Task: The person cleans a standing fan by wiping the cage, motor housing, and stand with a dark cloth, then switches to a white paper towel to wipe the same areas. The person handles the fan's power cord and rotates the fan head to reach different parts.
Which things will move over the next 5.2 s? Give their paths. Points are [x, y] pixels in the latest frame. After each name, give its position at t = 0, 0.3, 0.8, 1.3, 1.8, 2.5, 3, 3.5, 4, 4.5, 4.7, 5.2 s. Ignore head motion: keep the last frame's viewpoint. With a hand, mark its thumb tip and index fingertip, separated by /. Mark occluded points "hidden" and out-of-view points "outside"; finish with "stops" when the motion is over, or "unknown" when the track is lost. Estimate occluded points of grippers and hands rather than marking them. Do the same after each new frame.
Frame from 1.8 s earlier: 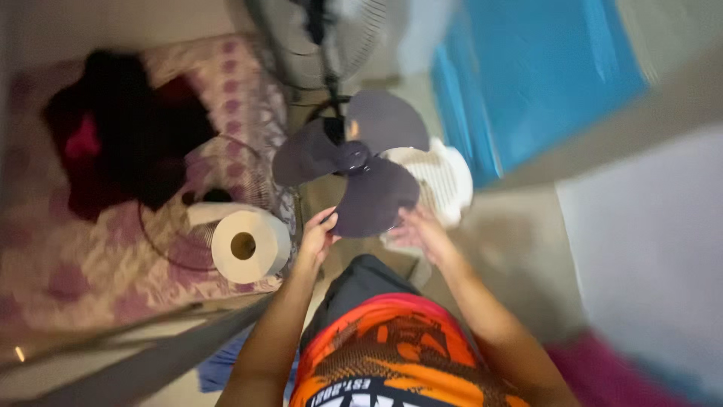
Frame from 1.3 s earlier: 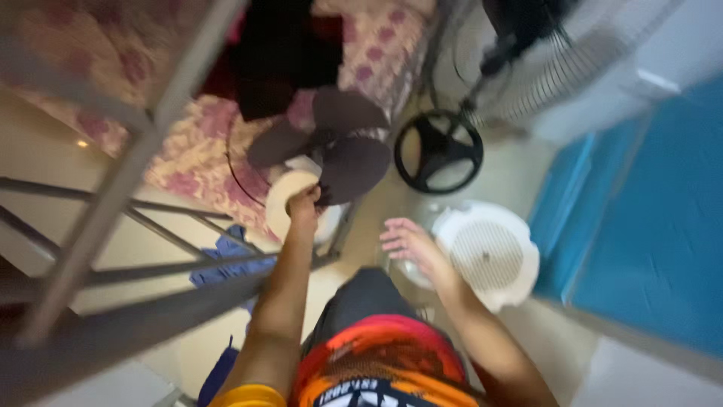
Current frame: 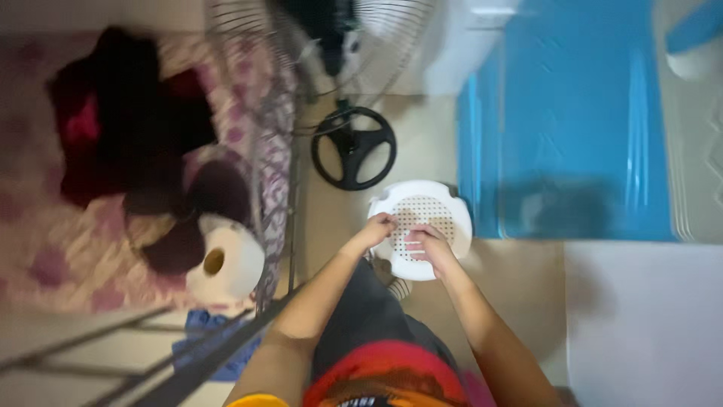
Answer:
white plastic stool: [420, 228] [437, 234] [453, 243] [485, 299] [553, 331] hidden hidden hidden hidden hidden hidden hidden
black standing fan: [331, 34] [331, 34] [331, 34] [331, 34] [331, 34] [331, 34] [331, 34] [331, 34] [331, 34] [365, 127] [369, 133] [382, 121]
dark patterned cloth: hidden hidden hidden hidden hidden [382, 40] [363, 79] [445, 5] [357, 157] [386, 162] [358, 143] [344, 154]
left hand: [398, 225]/[399, 221] [402, 240]/[388, 223] [413, 256]/[396, 229] [439, 297]/[438, 266] [506, 346]/[509, 337] [422, 256]/[420, 240] [340, 254]/[338, 243] [367, 228]/[330, 193] [368, 216]/[368, 203] [300, 196]/[295, 154] [303, 193]/[301, 154] [272, 212]/[301, 170]
right hand: [416, 235]/[411, 230] [449, 254]/[453, 249] [443, 275]/[451, 245] [475, 297]/[476, 296] [532, 342]/[547, 318] [434, 221]/[432, 202] [418, 109]/[344, 102] [488, 33]/[480, 27] [391, 185]/[356, 178] [384, 176]/[369, 166] [348, 163]/[337, 146] [330, 183]/[318, 174]

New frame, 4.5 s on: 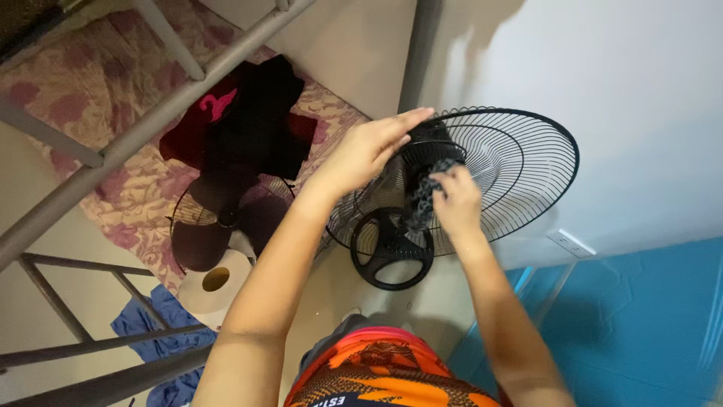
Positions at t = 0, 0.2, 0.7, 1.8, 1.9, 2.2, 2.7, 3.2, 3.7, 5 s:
black standing fan: [433, 156] [432, 162] [446, 164] [440, 153] [432, 151] [428, 152] [460, 168] [477, 203] [484, 194] [501, 177]
dark patterned cloth: [429, 192] [426, 160] [409, 161] [448, 187] [445, 190] [423, 200] [458, 216] [468, 245] [500, 189] [435, 162]
left hand: [406, 139]/[427, 108] [408, 139]/[427, 113] [364, 144]/[393, 137] [363, 156]/[372, 137] [354, 148]/[357, 133] [343, 157]/[349, 147] [383, 162]/[388, 149] [422, 182]/[422, 168] [425, 187]/[433, 158] [415, 166]/[423, 152]
right hand: [438, 189]/[433, 174] [431, 154]/[437, 134] [406, 161]/[407, 146] [467, 174]/[478, 176] [462, 185]/[462, 182] [437, 190]/[428, 192] [469, 209]/[461, 210] [486, 242]/[481, 252] [508, 191]/[521, 184] [445, 158]/[450, 153]

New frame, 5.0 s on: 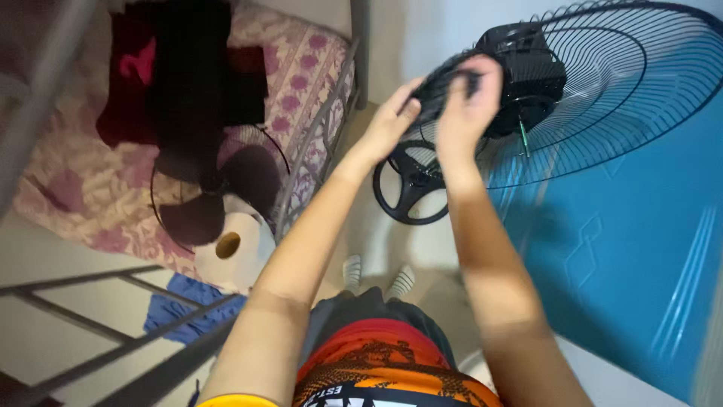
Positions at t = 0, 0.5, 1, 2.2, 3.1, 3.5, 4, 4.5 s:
black standing fan: [522, 81] [519, 84] [519, 110] [503, 130] [510, 122] [526, 125] [522, 132] [542, 144]
dark patterned cloth: [443, 88] [425, 164] [448, 187] [450, 206] [480, 195] [623, 157] [607, 128] [639, 122]
left hand: [420, 105]/[426, 83] [404, 144]/[406, 112] [395, 175]/[401, 152] [409, 208]/[417, 185] [474, 209]/[475, 210] [500, 177]/[488, 181] [521, 189]/[526, 196] [534, 219]/[518, 213]
right hand: [456, 84]/[461, 76] [433, 173]/[441, 161] [450, 199]/[455, 192] [451, 220]/[456, 219] [468, 227]/[480, 206] [607, 169]/[624, 161] [579, 148]/[602, 133] [587, 139]/[612, 126]

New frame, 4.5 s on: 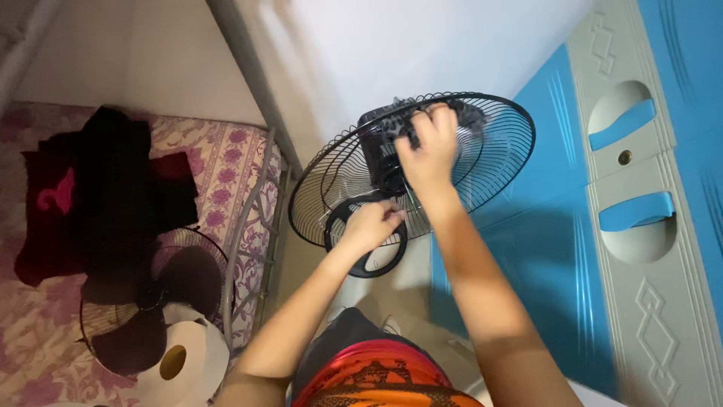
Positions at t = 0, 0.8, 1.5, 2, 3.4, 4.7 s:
black standing fan: [390, 153] [403, 149] [402, 139] [399, 137] [333, 166] [361, 152]
dark patterned cloth: [429, 119] [382, 101] [376, 130] [363, 178] [405, 172] [496, 223]
left hand: [402, 215]/[394, 214] [342, 126]/[348, 99] [323, 122]/[356, 106] [328, 125]/[352, 106] [297, 141]/[290, 124] [360, 135]/[352, 82]
right hand: [402, 139]/[412, 125] [372, 126]/[379, 112] [356, 151]/[350, 136] [354, 202]/[354, 196] [399, 177]/[403, 171] [495, 235]/[511, 225]

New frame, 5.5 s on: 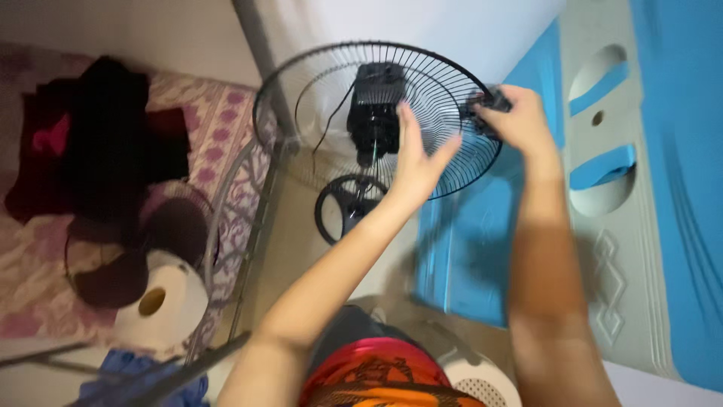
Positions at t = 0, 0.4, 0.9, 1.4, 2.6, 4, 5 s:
black standing fan: [377, 113] [415, 125] [401, 151] [324, 165] [237, 196] [238, 178] [297, 151]
dark patterned cloth: [486, 110] [444, 144] [382, 194] [401, 140] [203, 132] [248, 218] [278, 184]
left hand: [459, 140]/[404, 102] [444, 127]/[422, 96] [363, 143]/[369, 121] [233, 170]/[251, 136] [145, 211]/[180, 171] [143, 183]/[182, 147] [152, 181]/[179, 196]
right hand: [486, 106]/[483, 92] [429, 189]/[446, 159] [380, 203]/[385, 181] [405, 155]/[414, 135] [217, 136]/[202, 92] [256, 227]/[237, 212] [280, 209]/[276, 207]

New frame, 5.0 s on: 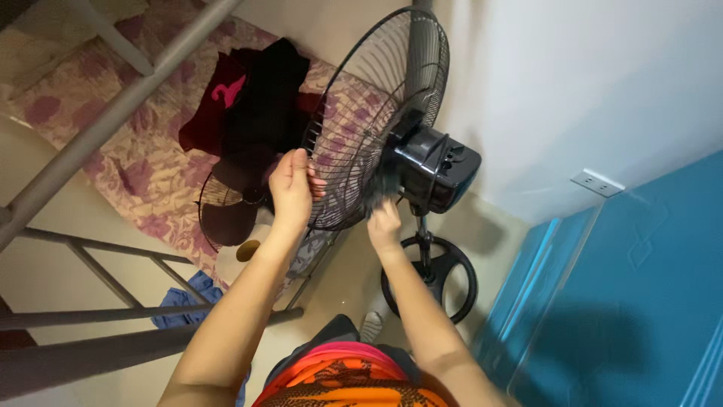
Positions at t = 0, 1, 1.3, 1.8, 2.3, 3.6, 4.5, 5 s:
black standing fan: [427, 167] [390, 152] [378, 166] [399, 228] [396, 242] [453, 147] [455, 131] [477, 180]
dark patterned cloth: [383, 187] [342, 234] [415, 171] [436, 202] hidden [491, 162] [505, 166] [515, 169]
left hand: [299, 151]/[312, 170] [289, 143]/[302, 154] [277, 147]/[291, 158] [287, 168]/[256, 152] [395, 286]/[356, 229] [440, 140]/[437, 144] [439, 128]/[441, 129] [471, 187]/[451, 160]
right hand: [375, 210]/[373, 207] [340, 220]/[336, 203] [423, 193]/[420, 200] [414, 203]/[412, 201] [416, 213]/[401, 218] [498, 159]/[506, 157] [463, 155]/[451, 148] [507, 184]/[521, 170]

